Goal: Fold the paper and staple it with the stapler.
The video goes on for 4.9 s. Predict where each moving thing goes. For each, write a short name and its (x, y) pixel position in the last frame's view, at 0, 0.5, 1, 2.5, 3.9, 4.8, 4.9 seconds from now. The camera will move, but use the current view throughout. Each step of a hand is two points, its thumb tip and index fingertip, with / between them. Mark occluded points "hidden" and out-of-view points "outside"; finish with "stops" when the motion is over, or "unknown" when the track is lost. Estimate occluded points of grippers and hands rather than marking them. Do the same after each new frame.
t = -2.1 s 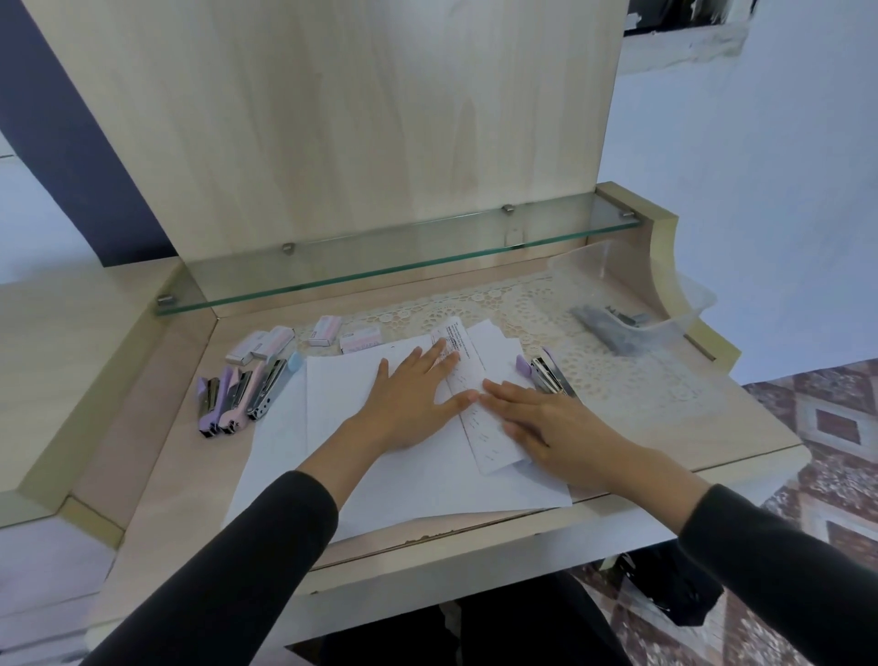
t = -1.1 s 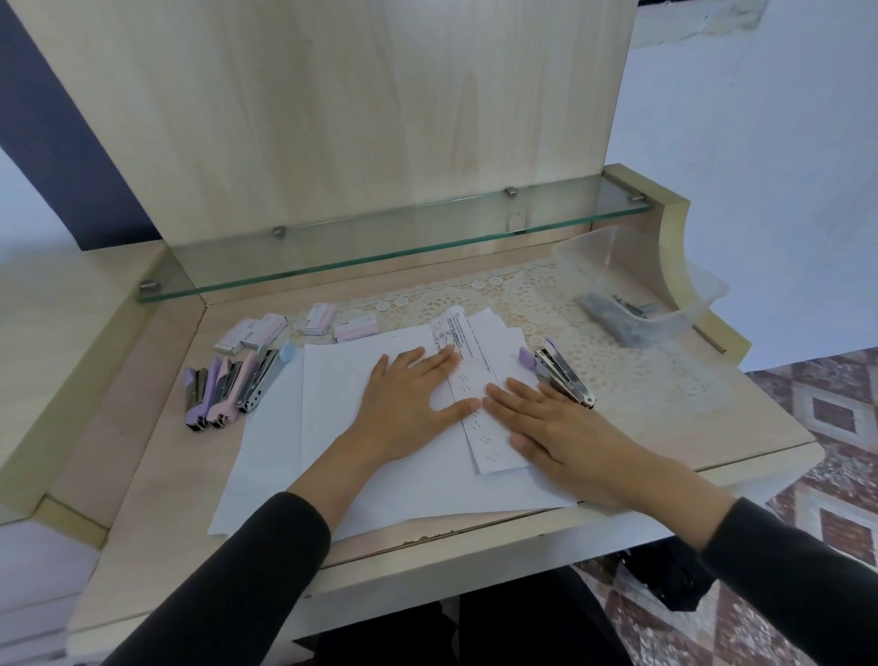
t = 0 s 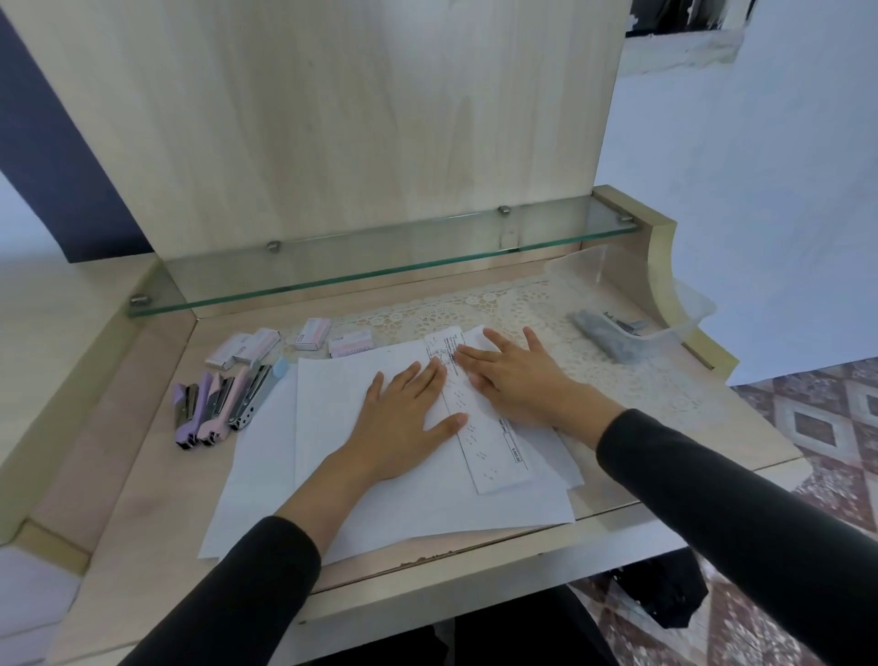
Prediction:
folded printed paper strip: (476, 409) (477, 409) (475, 408) (472, 410) (478, 423) stops
purple-tipped metal stapler: (556, 393) (556, 393) hidden (526, 319) (486, 322) (490, 330) (490, 330)
left hand: (460, 412)/(444, 358) (462, 408)/(445, 357) (465, 408)/(443, 358) (452, 320)/(461, 304) (447, 328)/(447, 307) (448, 330)/(449, 323) (447, 331)/(449, 323)
right hand: (470, 371)/(454, 341) (466, 356)/(455, 323) (510, 456)/(480, 364) (507, 304)/(519, 339) (460, 337)/(471, 334) (463, 349)/(481, 348) (466, 347)/(477, 345)

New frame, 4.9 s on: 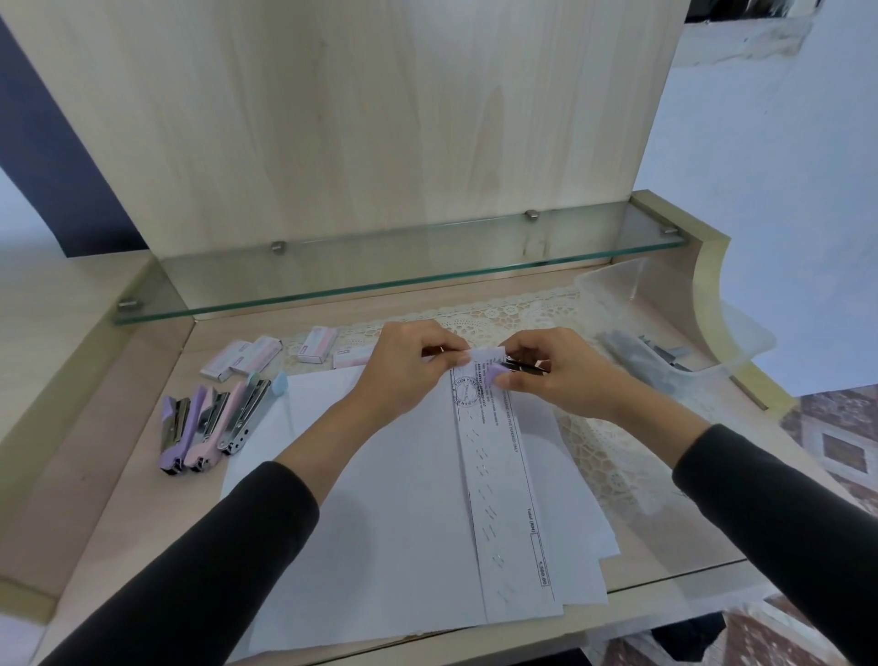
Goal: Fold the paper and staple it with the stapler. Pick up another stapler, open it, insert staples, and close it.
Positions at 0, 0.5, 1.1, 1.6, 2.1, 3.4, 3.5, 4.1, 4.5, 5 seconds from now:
folded printed paper strip: (502, 477) (500, 477) (510, 483) (518, 484) (521, 484) (521, 484) (521, 484) (534, 492) (524, 487) (523, 499)
purple-tipped metal stapler: (520, 368) (521, 371) (526, 369) (567, 376) (565, 387) (570, 363) (570, 359) (583, 380) stops
light blue metal stapler: (251, 415) (251, 415) (251, 415) (251, 415) (251, 415) (251, 415) (251, 415) (259, 413) (252, 414) (260, 386)
left hand: (465, 353)/(467, 345) (464, 353)/(466, 345) (470, 358)/(472, 350) (478, 365)/(482, 354) (407, 353)/(415, 357) (248, 419)/(218, 421) (248, 417)/(216, 420) (249, 421)/(225, 420) (242, 420)/(227, 420) (264, 399)/(258, 382)
right hand: (487, 375)/(498, 371) (488, 381)/(503, 376) (492, 374)/(513, 377) (535, 380)/(548, 368) (525, 387)/(535, 344) (561, 349)/(576, 364) (555, 342)/(577, 364) (462, 407)/(458, 375) (457, 416)/(450, 395) (419, 398)/(424, 373)

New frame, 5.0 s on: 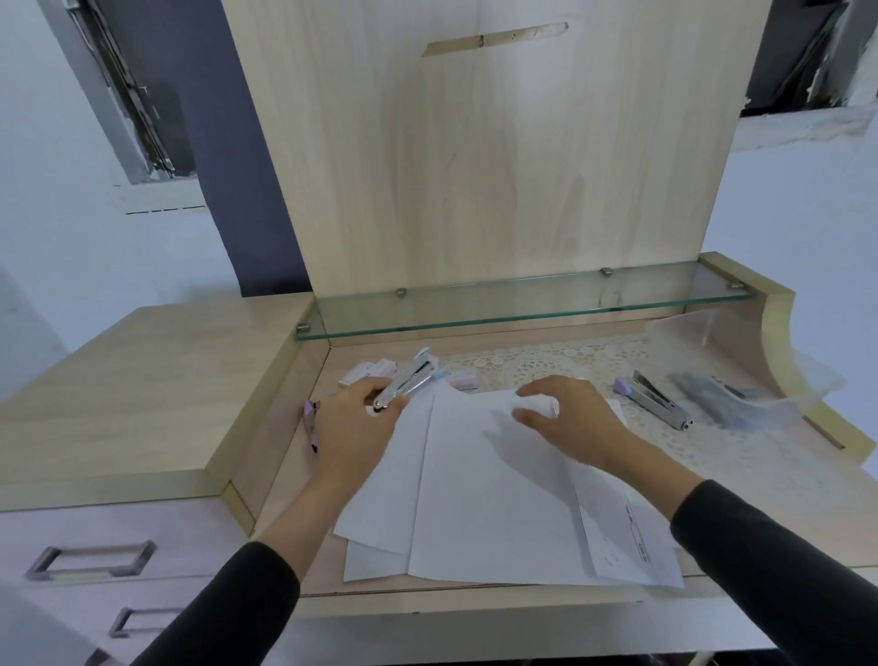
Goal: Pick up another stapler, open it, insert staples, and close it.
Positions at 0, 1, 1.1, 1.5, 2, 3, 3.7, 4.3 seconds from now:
folded printed paper strip: (601, 488) (608, 505) stops
light blue metal stapler: (406, 380) (485, 426) (489, 429) (489, 436) (488, 437) (492, 457) (525, 455) (515, 452)
left hand: (401, 394)/(397, 382) (486, 397)/(480, 367) (489, 399)/(487, 380) (499, 409)/(492, 393) (486, 410)/(480, 403) (457, 458)/(460, 443) (519, 453)/(550, 449) (508, 444)/(530, 438)
right hand: (514, 405)/(516, 388) (498, 403)/(496, 390) (495, 407)/(496, 389) (494, 413)/(495, 406) (501, 413)/(499, 413) (561, 463)/(554, 450) (554, 458)/(549, 449) (554, 458)/(554, 448)

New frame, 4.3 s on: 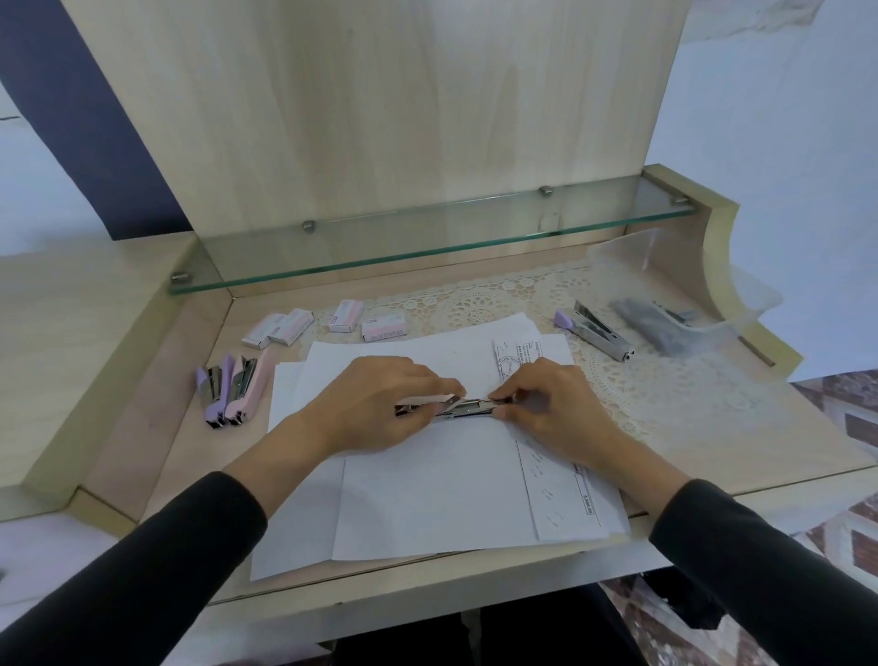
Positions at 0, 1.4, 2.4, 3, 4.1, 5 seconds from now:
light blue metal stapler: (446, 408) (441, 410) (426, 419) (429, 414) (422, 413) (418, 397)
left hand: (439, 398)/(464, 389) (429, 406)/(433, 397) (390, 432)/(404, 406) (390, 422)/(407, 409) (401, 409)/(411, 397) (411, 407)/(408, 384)
right hand: (491, 406)/(491, 396) (492, 398)/(490, 400) (471, 412)/(456, 401) (478, 406)/(459, 394) (457, 412)/(450, 412) (479, 403)/(472, 405)

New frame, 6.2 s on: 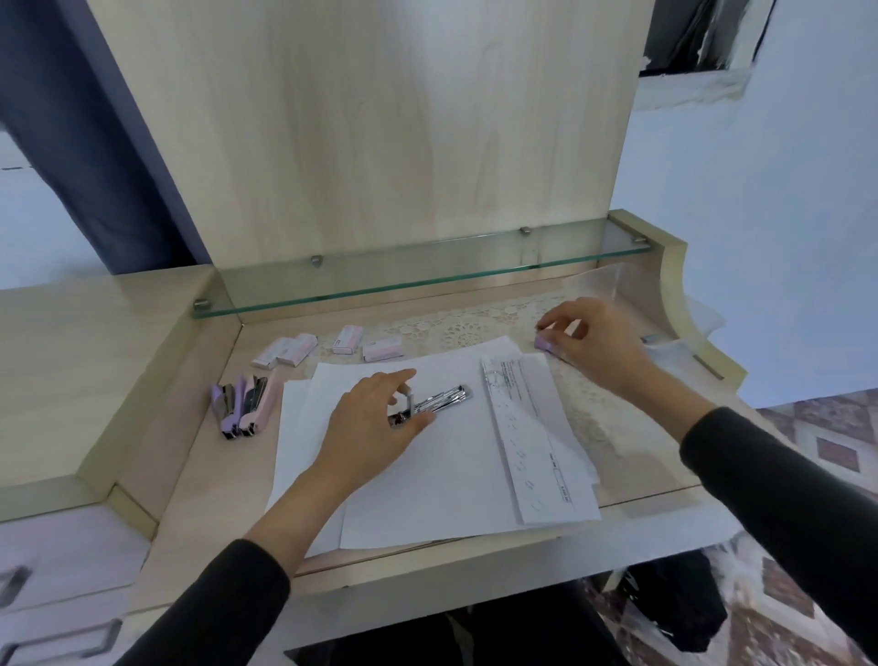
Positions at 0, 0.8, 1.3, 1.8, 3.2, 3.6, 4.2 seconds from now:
left hand: (433, 405)/(417, 364) (420, 414)/(422, 387) (394, 351)/(397, 356) (386, 357)/(367, 333) (373, 363)/(372, 338) stops
right hand: (540, 327)/(536, 327) (638, 304)/(634, 302) (480, 318)/(477, 314) (412, 344)/(405, 326) (417, 353)/(410, 340) (413, 347)/(408, 345) (407, 350)/(416, 350)

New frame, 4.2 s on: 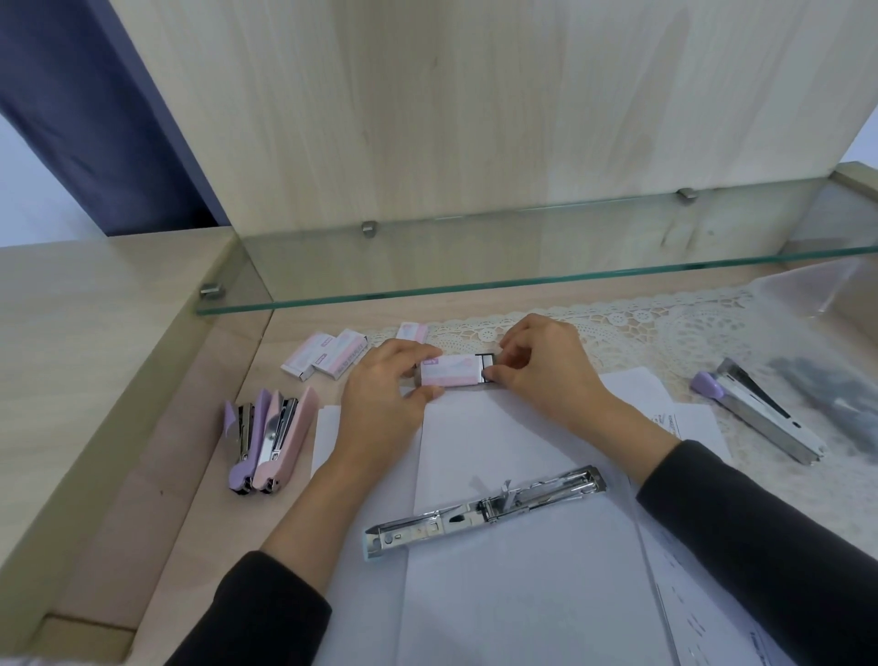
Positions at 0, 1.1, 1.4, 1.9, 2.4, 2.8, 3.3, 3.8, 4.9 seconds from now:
light blue metal stapler: (486, 511) (486, 511) (486, 511) (486, 511) (486, 511) (486, 511) (486, 511) (506, 500) (506, 498)
pink and white staple box: (450, 371) (449, 371) (449, 371) (447, 364) (456, 359) (460, 361) (463, 378) (462, 387) (462, 387)
small strip of staples: hidden hidden (487, 360) (522, 342) (524, 348) (526, 352) (528, 359) (561, 424) (540, 502)
left hand: (436, 384)/(439, 348) (436, 385)/(438, 348) (436, 385)/(437, 347) (431, 374)/(432, 342) (445, 372)/(443, 338) (451, 374)/(446, 340) (456, 388)/(451, 362) (484, 490)/(487, 485) (494, 528)/(488, 501)
right hand: (485, 370)/(499, 370) (488, 367)/(479, 351) (486, 374)/(497, 363) (532, 334)/(512, 336) (495, 354)/(498, 358) (489, 350)/(490, 360) (530, 365)/(517, 350) (562, 432)/(558, 424) (548, 512)/(530, 490)

